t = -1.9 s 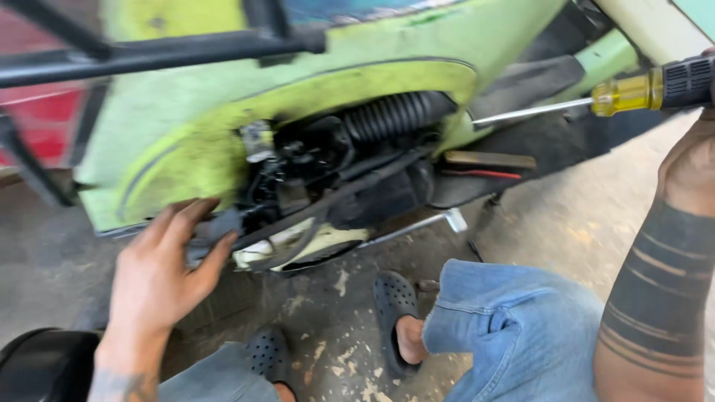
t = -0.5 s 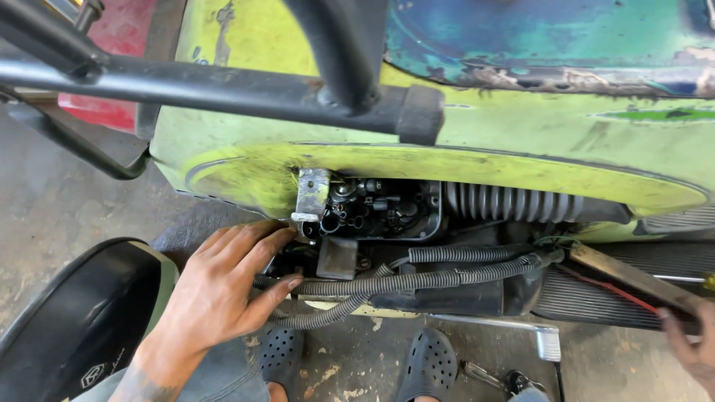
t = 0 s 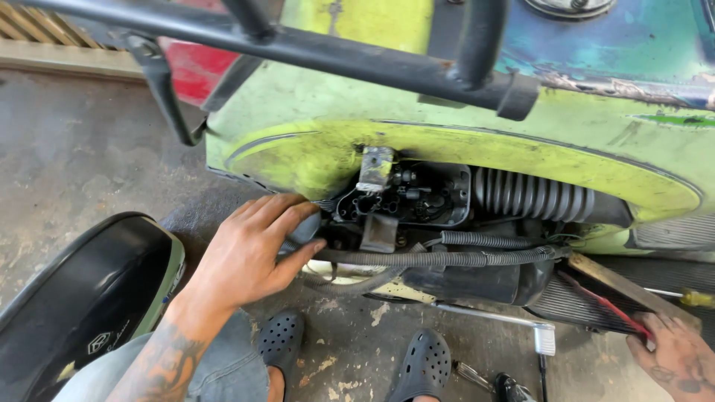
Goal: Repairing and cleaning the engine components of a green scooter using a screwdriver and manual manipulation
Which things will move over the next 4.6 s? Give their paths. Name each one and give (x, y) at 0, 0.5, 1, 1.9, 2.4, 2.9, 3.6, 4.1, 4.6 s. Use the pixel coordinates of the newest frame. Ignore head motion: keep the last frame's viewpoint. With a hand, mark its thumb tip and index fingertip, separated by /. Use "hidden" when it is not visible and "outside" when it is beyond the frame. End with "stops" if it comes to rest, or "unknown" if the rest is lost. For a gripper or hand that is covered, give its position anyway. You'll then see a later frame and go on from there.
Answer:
red toothbrush: (609, 306) (683, 315) (282, 179) (286, 165) (292, 159) (298, 153) (330, 164) (313, 160) (322, 157)
left hand: (317, 243)/(311, 204) (264, 196)/(250, 176) (250, 163)/(222, 148) (252, 171)/(230, 151) stops
right hand: (636, 340)/(641, 322) (704, 323)/(683, 322) (473, 212)/(476, 205) (456, 201)/(471, 193) (452, 196)/(468, 194) (466, 195)/(483, 193) (487, 204)/(506, 202) (481, 206)/(496, 198) (482, 207)/(496, 204)

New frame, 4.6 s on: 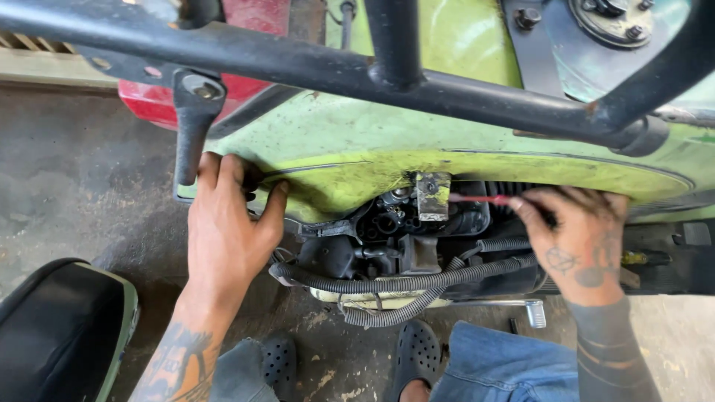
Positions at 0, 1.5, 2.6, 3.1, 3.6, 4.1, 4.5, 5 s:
red toothbrush: (498, 200) (510, 207) (655, 248) (603, 219) (606, 221) (563, 317) (323, 302) (329, 279)
left hand: (279, 193)/(250, 175) (277, 198)/(252, 185) (375, 297)/(378, 271) (300, 267)/(306, 248) (270, 278)/(272, 260) (209, 278)/(205, 253) (216, 299)/(209, 282) (219, 305)/(216, 278)
right hand: (512, 205)/(523, 201) (539, 219)/(550, 210) (618, 255)/(599, 260) (543, 232)/(569, 218) (557, 235)/(559, 229) (540, 346)/(531, 329) (327, 326)/(322, 315) (328, 302)/(328, 293)

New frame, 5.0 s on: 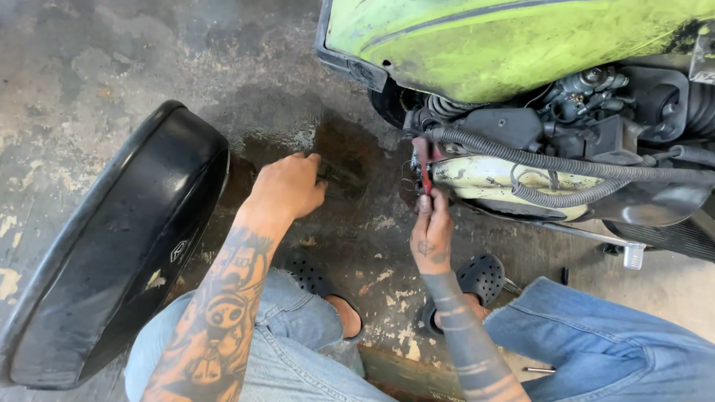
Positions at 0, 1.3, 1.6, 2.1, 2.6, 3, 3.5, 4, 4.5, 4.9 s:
red toothbrush: (426, 181) (412, 186) (424, 183) (424, 186) (427, 179) (428, 178) (425, 179) (421, 204) (450, 193) (444, 192)
left hand: (320, 184)/(313, 160) (333, 207)/(328, 184) (338, 216)/(334, 209) (334, 217)/(331, 216) (346, 222)/(342, 209) (347, 218)/(344, 208) (349, 215)/(345, 208) (349, 215)/(348, 206) stops
right hand: (422, 202)/(419, 195) (415, 204)/(414, 201) (422, 205)/(424, 198) (428, 206)/(429, 197) (423, 195)/(424, 187) (425, 196)/(425, 189) (424, 198)/(424, 192) (423, 219)/(419, 214) (445, 213)/(444, 205) (448, 216)/(443, 206)

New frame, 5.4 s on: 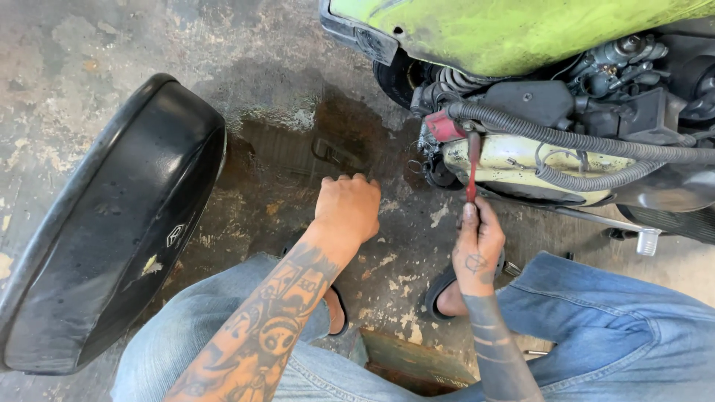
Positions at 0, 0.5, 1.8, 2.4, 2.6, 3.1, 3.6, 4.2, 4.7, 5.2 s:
red toothbrush: (471, 186) (464, 193) (462, 193) (457, 192) (457, 193) (463, 185) (447, 200) (462, 202) (447, 189) (446, 194)
right hand: (470, 209)/(464, 199) (465, 212)/(458, 202) (461, 214)/(457, 204) (455, 210)/(458, 199) (453, 212)/(455, 201) (460, 208)/(452, 199) (447, 215)/(432, 200) (458, 181)/(443, 153) (440, 205)/(437, 178) (443, 211)/(442, 180)

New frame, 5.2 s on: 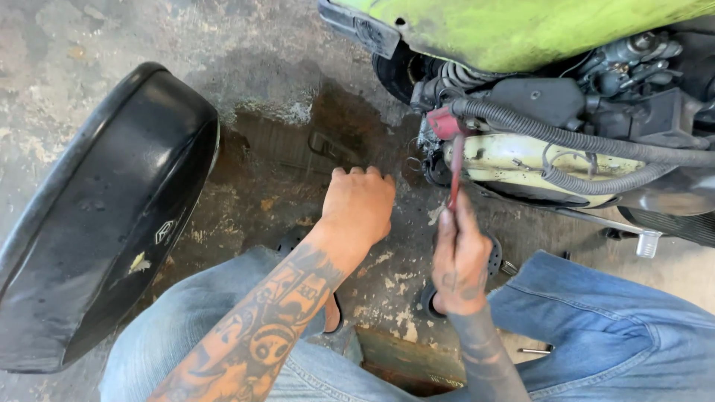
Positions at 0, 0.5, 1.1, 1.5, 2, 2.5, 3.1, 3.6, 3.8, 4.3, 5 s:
red toothbrush: (454, 195) (469, 180) (430, 190) (434, 181) (432, 180) (443, 171) (440, 172) (434, 173) (435, 176) (436, 202) (485, 206)
left hand: (376, 206)/(377, 187) (373, 205)/(376, 188) (366, 175)/(360, 150) (349, 174)/(343, 144) (348, 172)/(344, 141) (353, 174)/(348, 147) (355, 174)/(349, 146) (357, 172)/(351, 143) (357, 171)/(351, 143) (357, 172)/(350, 142) (353, 169)/(344, 148)
right hand: (450, 213)/(451, 181) (462, 201)/(460, 169) (432, 205)/(412, 212) (426, 192)/(415, 198) (426, 189)/(415, 193) (436, 181)/(423, 177) (435, 179)/(419, 182) (432, 177)/(416, 179) (433, 183)/(417, 191) (434, 205)/(422, 219) (499, 218)/(500, 212)

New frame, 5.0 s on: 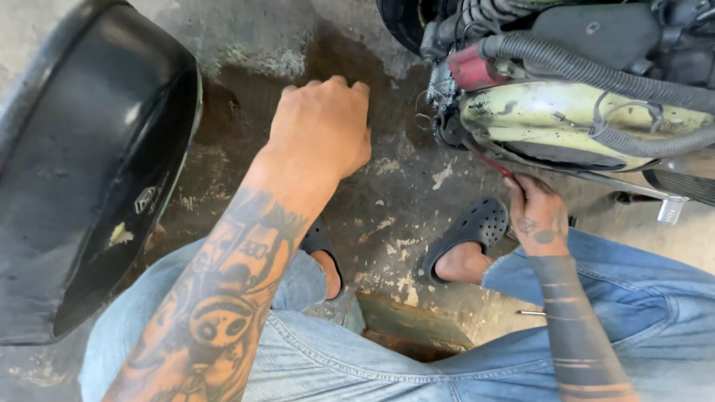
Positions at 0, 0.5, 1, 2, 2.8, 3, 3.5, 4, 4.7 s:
red toothbrush: (500, 170) (500, 167) (478, 156) (471, 173) (464, 181) (464, 159) (459, 162) (461, 177) (459, 162)
left hand: (356, 124)/(346, 99) (364, 131)/(360, 99) (373, 133)/(363, 102) (372, 132)/(366, 103) (371, 130)/(364, 102) (367, 129)/(362, 108) (365, 133)/(365, 109) (368, 132)/(368, 106) (375, 116)/(377, 115)
right hand: (516, 184)/(517, 177) (514, 177)/(510, 180) (480, 174)/(476, 180) (478, 187)/(475, 189) (466, 199)/(463, 200) (465, 176)/(463, 179) (458, 181)/(452, 181) (458, 193)/(446, 191) (457, 181)/(448, 184)

